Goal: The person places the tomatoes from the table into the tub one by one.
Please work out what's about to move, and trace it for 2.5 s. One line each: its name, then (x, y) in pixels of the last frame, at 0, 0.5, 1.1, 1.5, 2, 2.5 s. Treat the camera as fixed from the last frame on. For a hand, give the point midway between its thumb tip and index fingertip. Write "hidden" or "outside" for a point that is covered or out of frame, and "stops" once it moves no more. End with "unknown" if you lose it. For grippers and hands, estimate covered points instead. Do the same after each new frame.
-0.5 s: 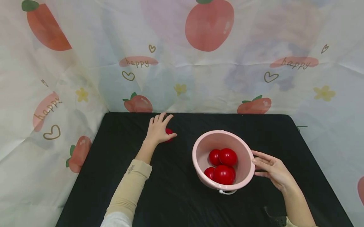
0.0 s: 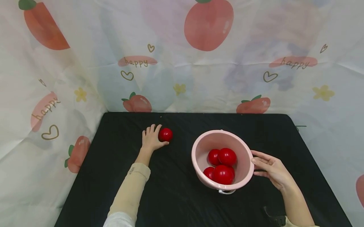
red tomato: (166, 135) (166, 135) (168, 133) (179, 120) (205, 129) (217, 151)
left hand: (171, 133) (172, 135) (174, 132) (184, 121) (210, 128) (221, 150)

